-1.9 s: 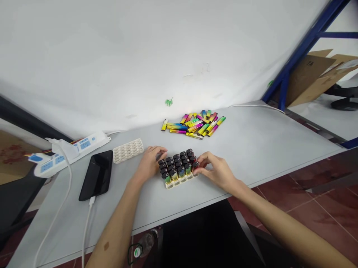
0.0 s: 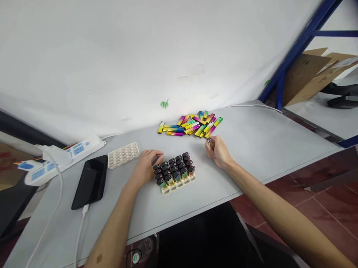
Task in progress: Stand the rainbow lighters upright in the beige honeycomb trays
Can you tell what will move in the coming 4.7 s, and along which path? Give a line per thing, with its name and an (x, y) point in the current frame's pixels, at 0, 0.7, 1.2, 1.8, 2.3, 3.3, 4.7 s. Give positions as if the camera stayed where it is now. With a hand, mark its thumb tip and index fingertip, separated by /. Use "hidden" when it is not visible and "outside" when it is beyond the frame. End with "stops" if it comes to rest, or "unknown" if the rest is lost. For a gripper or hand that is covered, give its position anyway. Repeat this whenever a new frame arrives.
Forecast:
yellow rainbow lighter: (209, 144) (210, 142) (208, 158) (162, 189) stops
green rainbow lighter: hidden hidden hidden hidden hidden (195, 151) (204, 141)
right hand: (209, 135)/(212, 148) (211, 132)/(207, 146) (210, 157)/(213, 149) (167, 195)/(164, 190) (193, 137)/(194, 130) (193, 145)/(191, 146) (203, 132)/(203, 144)

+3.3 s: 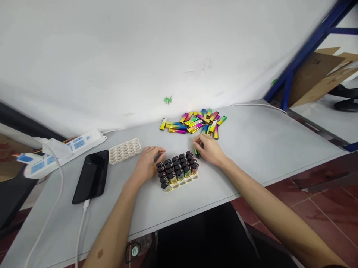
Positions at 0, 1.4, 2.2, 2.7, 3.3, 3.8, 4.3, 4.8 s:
green rainbow lighter: (197, 149) (208, 139) (206, 139) (206, 157) (178, 184) (173, 184) stops
right hand: (196, 143)/(194, 144) (207, 130)/(207, 143) (209, 127)/(201, 136) (204, 157)/(205, 150) (177, 191)/(176, 183) (173, 188)/(177, 183) (201, 147)/(205, 155) (208, 131)/(216, 129)

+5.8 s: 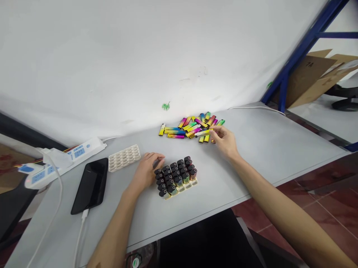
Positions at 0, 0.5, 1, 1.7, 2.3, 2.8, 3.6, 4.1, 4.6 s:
yellow rainbow lighter with white label: (204, 132) (202, 134) (203, 134) (208, 137) (212, 140) (207, 144) (212, 140) (210, 140) (211, 145)
right hand: (210, 131)/(209, 130) (210, 132)/(209, 132) (208, 134)/(210, 134) (205, 144)/(202, 137) (211, 130)/(212, 145) (206, 134)/(205, 142) (211, 130)/(211, 144) (210, 131)/(207, 144) (203, 144)/(204, 149)

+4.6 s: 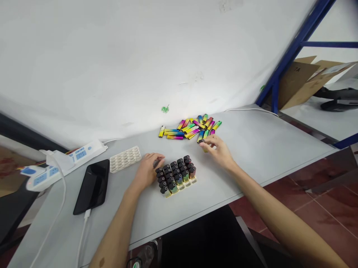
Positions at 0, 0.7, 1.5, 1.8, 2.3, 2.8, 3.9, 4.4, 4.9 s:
yellow rainbow lighter with white label: (208, 144) (182, 186) stops
magenta rainbow lighter: hidden (210, 138) (211, 135) (214, 135) (216, 136) (217, 137) (210, 139) (196, 178) (189, 180)
right hand: (201, 143)/(202, 148) (183, 192)/(180, 184) (209, 134)/(210, 136) (216, 137)/(216, 134) (217, 126)/(216, 140) (218, 126)/(219, 140) (204, 139)/(205, 143) (197, 182)/(196, 173) (190, 185)/(189, 176)

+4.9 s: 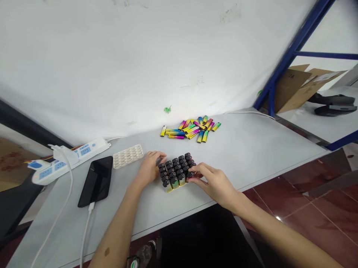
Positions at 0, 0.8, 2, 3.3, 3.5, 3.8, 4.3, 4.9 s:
empty beige honeycomb tray: (128, 156) (128, 156) (128, 156) (128, 156) (128, 156) (128, 156) (128, 156) (123, 166)
green rainbow lighter: (205, 136) (208, 136) (212, 140) (214, 138) (208, 140) (206, 154) (196, 171) hidden
left hand: (164, 158)/(166, 159) (165, 158)/(166, 158) (165, 158)/(166, 159) (165, 158)/(166, 158) (165, 158)/(166, 158) (165, 158)/(166, 159) (165, 158)/(167, 159) (150, 155)/(147, 158)
right hand: (191, 179)/(189, 172) (205, 136)/(208, 137) (210, 130)/(212, 145) (216, 128)/(211, 139) (209, 132)/(207, 138) (206, 151)/(207, 151) (198, 173)/(196, 167) (179, 192)/(171, 161)

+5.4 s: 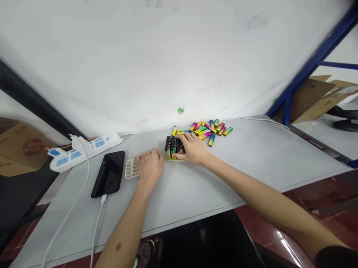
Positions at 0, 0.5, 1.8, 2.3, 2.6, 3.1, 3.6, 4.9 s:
beige honeycomb tray with lighters: (176, 149) (149, 137) (152, 134) stops
empty beige honeycomb tray: (133, 168) (146, 165) (185, 161) (190, 161) (190, 161) (195, 164) (195, 164) (204, 166)
pink rainbow lighter: hidden hidden (210, 126) (213, 135) (210, 137) (212, 142) (213, 143) (197, 152)
left hand: (160, 154)/(157, 156) (173, 158)/(172, 163) (181, 171)/(177, 155) (182, 169)/(178, 151) (181, 168)/(177, 154) (186, 176)/(182, 158) (186, 179)/(182, 157) (197, 182)/(191, 162)
right hand: (174, 154)/(176, 138) (147, 142)/(148, 127) (208, 134)/(205, 129) (210, 136)/(208, 137) (207, 137)/(207, 137) (213, 132)/(213, 147) (212, 134)/(214, 147) (194, 155)/(196, 153)

